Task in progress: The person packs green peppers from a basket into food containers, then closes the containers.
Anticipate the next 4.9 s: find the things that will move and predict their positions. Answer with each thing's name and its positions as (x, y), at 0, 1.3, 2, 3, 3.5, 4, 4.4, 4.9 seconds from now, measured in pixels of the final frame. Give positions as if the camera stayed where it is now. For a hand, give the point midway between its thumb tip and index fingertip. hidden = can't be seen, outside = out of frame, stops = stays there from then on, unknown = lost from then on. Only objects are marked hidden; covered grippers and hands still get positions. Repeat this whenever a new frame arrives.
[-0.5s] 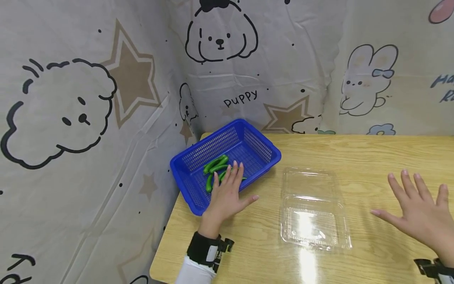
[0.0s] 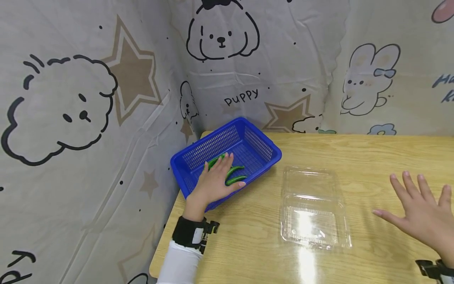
left hand: (234, 166) (215, 155) (209, 162) (212, 169) (211, 168) (206, 168) (205, 167) (210, 162)
right hand: (372, 190) (352, 191) (338, 197) (328, 195) (324, 194) stops

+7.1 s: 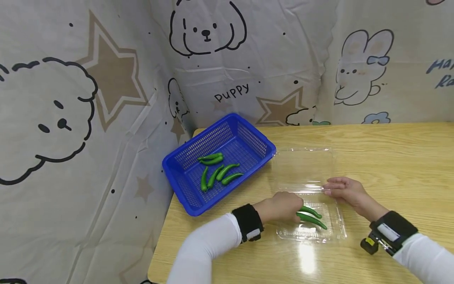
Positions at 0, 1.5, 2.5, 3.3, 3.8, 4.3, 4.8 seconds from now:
left hand: (288, 213) (288, 213) (294, 206) (271, 167) (229, 163) (223, 169) (221, 174)

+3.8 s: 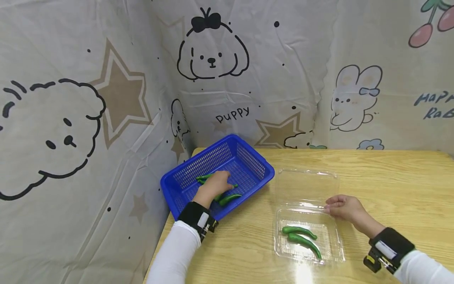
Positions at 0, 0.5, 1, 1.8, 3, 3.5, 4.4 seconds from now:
pair of curved green peppers: (231, 188) (231, 188) (226, 189) (231, 190) (229, 182) (230, 176) (256, 172)
left hand: (228, 181) (222, 187) (219, 192) (218, 195) (221, 186) (223, 179) (248, 176)

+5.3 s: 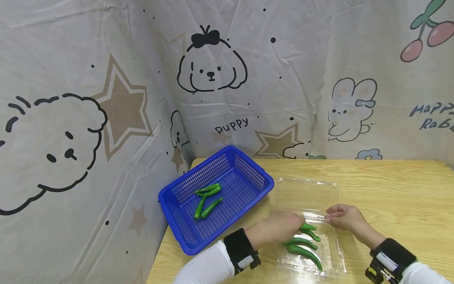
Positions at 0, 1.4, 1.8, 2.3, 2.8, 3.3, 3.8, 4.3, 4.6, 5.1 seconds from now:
pair of curved green peppers: (306, 230) (315, 243) (315, 245) (312, 242) (300, 237) stops
left hand: (292, 228) (300, 242) (301, 241) (299, 237) (293, 228) (260, 209) (230, 197) (210, 193) (205, 194) (206, 202)

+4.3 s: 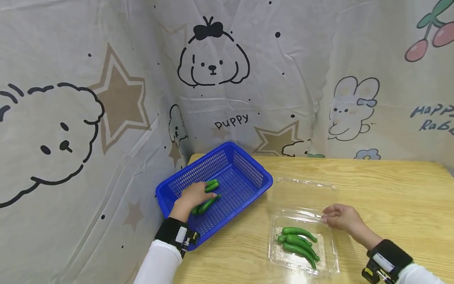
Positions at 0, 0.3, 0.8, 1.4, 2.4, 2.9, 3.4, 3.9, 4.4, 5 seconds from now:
pair of slender green peppers: (203, 207) (203, 207) (207, 204) (209, 199) (219, 186) (234, 181) (263, 189) (286, 204) (301, 221) (310, 238)
left hand: (208, 189) (204, 190) (204, 199) (201, 203) (212, 192) (226, 184) (250, 190) (269, 204) (282, 223) (289, 239)

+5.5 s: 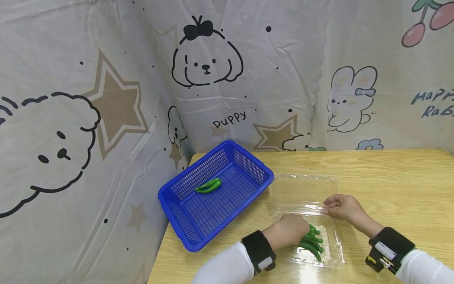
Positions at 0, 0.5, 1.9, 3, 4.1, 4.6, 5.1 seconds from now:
pair of slender green peppers: (313, 235) (309, 236) (301, 238) stops
pair of short green peppers: (209, 185) (209, 185) hidden (212, 186) (214, 187) (217, 189) (218, 189)
left hand: (291, 234) (290, 237) (219, 179) (207, 183) (209, 192) (211, 194) (213, 193)

